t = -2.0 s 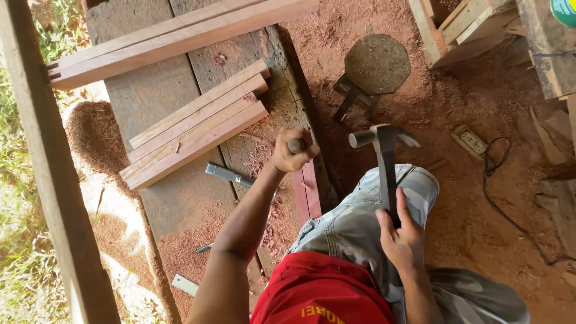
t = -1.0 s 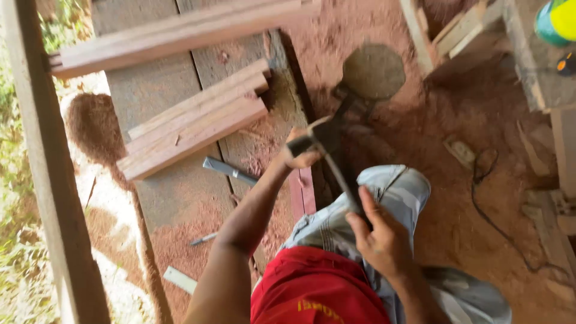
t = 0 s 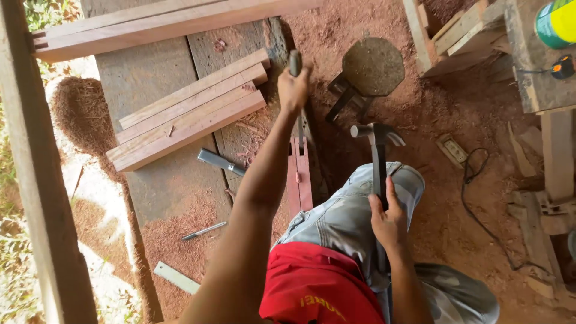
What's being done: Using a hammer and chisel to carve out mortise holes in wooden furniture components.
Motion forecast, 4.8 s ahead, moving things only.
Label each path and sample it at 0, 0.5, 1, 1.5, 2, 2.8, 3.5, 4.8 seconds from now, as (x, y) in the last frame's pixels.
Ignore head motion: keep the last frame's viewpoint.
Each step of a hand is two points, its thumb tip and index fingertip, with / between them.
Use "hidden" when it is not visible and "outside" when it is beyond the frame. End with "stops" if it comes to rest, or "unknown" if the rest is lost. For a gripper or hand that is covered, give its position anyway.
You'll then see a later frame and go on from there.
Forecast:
claw hammer: (379, 167) (377, 161) (381, 160) (376, 157) (369, 152) (378, 159) (376, 161) (361, 182)
narrow chisel with wooden handle: (297, 95) (276, 75) (211, 198) (197, 212) stops
wide chisel with dark handle: (225, 164) (225, 164) (225, 164) (225, 164) (225, 164) (199, 139) (303, 117) (303, 142)
left hand: (307, 63)/(305, 75) (287, 54)/(288, 43) (244, 186)/(242, 179) (281, 179)/(273, 168) (258, 210)/(258, 206) (225, 129)/(191, 115) (323, 121)/(307, 126) (320, 142)/(312, 144)
right hand: (372, 196)/(389, 176) (371, 195)/(388, 174) (374, 193)/(390, 173) (371, 186)/(387, 166) (366, 181)/(376, 160) (372, 184)/(386, 163) (369, 186)/(385, 164) (361, 221)/(384, 198)

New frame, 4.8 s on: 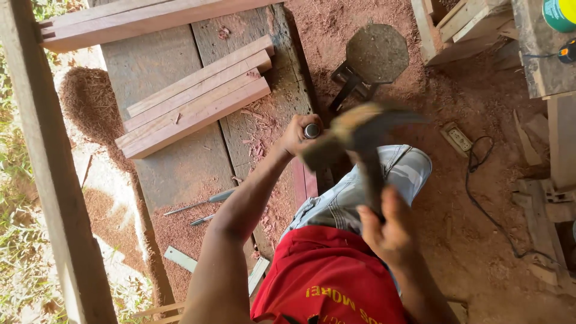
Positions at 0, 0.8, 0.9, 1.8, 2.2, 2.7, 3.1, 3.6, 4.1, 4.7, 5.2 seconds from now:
claw hammer: (369, 167) (350, 167) (364, 160) (401, 149) (341, 154) (362, 155) (369, 146) (377, 144) (375, 147) (388, 147) (393, 157)
wide chisel with dark handle: (311, 131) (313, 131) (334, 117) (311, 118) (300, 134) (313, 129) (330, 121) (312, 151) (223, 158) (242, 172) (242, 172)
pair of reddish mortised wood pieces: (305, 183) (305, 183) (305, 183) (305, 183) (305, 183) (305, 183) (305, 183) (305, 183) (305, 183) (312, 155) (301, 187)
left hand: (328, 132)/(319, 134) (328, 132)/(316, 126) (348, 122)/(350, 112) (326, 115)/(311, 119) (325, 125)/(313, 126) (327, 127)/(315, 128) (338, 112)/(327, 114) (311, 121)/(301, 129) (247, 152)/(255, 143) (325, 163)/(291, 146) (307, 163)/(275, 148)
right hand: (369, 207)/(392, 182) (351, 203)/(366, 179) (362, 199)/(377, 176) (386, 203)/(411, 173) (345, 192)/(357, 170) (349, 191)/(359, 168) (361, 181)/(379, 160) (369, 167)/(387, 149) (366, 169)/(382, 151) (381, 174)/(392, 155) (390, 174)/(396, 156)

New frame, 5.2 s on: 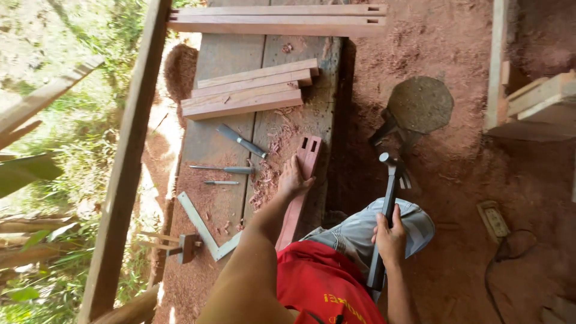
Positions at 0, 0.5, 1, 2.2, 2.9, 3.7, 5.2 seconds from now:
claw hammer: (389, 200) (426, 238) (424, 242) (423, 245) (427, 242) (415, 230) (369, 183)
pair of reddish mortised wood pieces: (297, 193) (286, 205) (286, 204) (281, 209) (300, 198) (294, 207) (321, 154)
left hand: (314, 178)/(292, 154) (295, 219)/(275, 204) (284, 204)/(266, 189) (283, 219)/(268, 202) (293, 215)/(284, 199) (302, 226)/(276, 202) (322, 179)/(312, 158)
right hand: (378, 213)/(395, 202) (417, 244)/(418, 243) (415, 243)/(417, 242) (414, 248)/(414, 251) (418, 248)/(419, 246) (406, 241)/(419, 232) (363, 197)/(364, 191)

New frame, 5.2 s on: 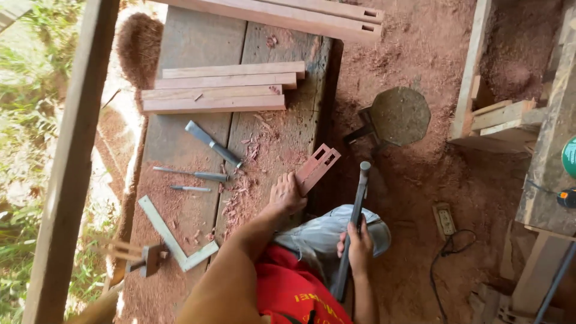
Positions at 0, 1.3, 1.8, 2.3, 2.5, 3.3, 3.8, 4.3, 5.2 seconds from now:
claw hammer: (356, 209) (351, 217) (354, 227) (358, 252) (342, 248) (357, 267) (356, 262) outside (374, 239)
narrow chisel with wooden handle: (193, 174) (193, 174) (193, 174) (201, 198) (183, 206) (327, 146) (328, 160) (338, 183) (326, 182)
pair of reddish mortised wood pieces: (306, 178) (311, 178) (306, 188) (293, 210) stops
left hand: (304, 197)/(293, 174) (308, 212)/(294, 180) (306, 217)/(294, 185) (221, 207)/(226, 192) (201, 213)/(204, 203) (334, 155)/(331, 153) (332, 168)/(330, 167) (354, 192)/(335, 185) (336, 189)/(333, 187)
right hand: (351, 225)/(352, 216) (340, 225)/(347, 216) (342, 236)/(347, 227) (351, 258)/(351, 255) (334, 257)/(337, 254) (345, 281)/(351, 269) (337, 278)/(350, 265) outside (326, 273)/(355, 262)

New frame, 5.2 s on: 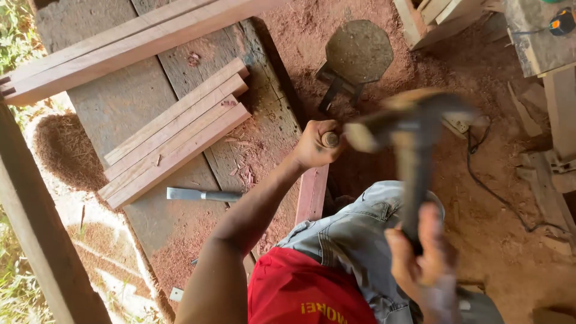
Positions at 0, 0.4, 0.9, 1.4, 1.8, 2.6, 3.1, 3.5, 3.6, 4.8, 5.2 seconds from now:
claw hammer: (414, 171) (372, 164) (382, 180) (393, 194) (395, 195) (429, 188) (400, 179) (358, 185) (364, 189) (493, 262) (454, 232)
narrow chisel with wooden handle: (328, 140) (323, 133) (334, 72) (328, 146) (310, 76) (322, 143) (322, 144) (324, 120) (323, 128) (365, 183) (356, 162)
left hand: (342, 141)/(338, 140) (335, 145)/(336, 140) (351, 60)/(347, 72) (350, 142)/(331, 144) (331, 62)/(317, 77) (346, 140)/(324, 143) (345, 143)/(332, 144) (346, 124)/(327, 129) (344, 120)/(326, 127) (401, 209)/(400, 194) (391, 175)/(384, 166)
right hand: (385, 229)/(408, 203) (365, 223)/(381, 196) (372, 225)/(389, 198) (378, 231)/(401, 210) (378, 232)/(401, 212) (398, 241)/(428, 213) (383, 233)/(403, 209) (356, 233)/(369, 207) (361, 228)/(375, 203) (452, 264)/(482, 251) unknown

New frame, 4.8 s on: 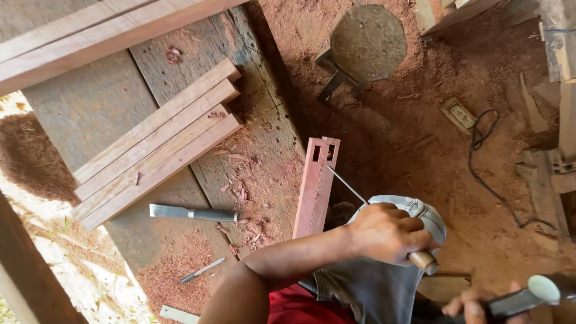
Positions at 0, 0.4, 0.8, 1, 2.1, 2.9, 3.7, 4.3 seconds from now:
claw hammer: (513, 303) (474, 270) (441, 241) (428, 230) (378, 220) (390, 223) (396, 224) (470, 295)
narrow chisel with wooden handle: (385, 221) (377, 195) (367, 184) (355, 185) (330, 180) (299, 128) (317, 150) (332, 163)
left hand: (427, 257)/(426, 240) (418, 216)/(410, 206) (412, 189)/(390, 188) (404, 194)/(383, 190) (370, 188)/(351, 183) (324, 124)/(316, 128) (345, 154)/(327, 151) (356, 160)/(341, 162)

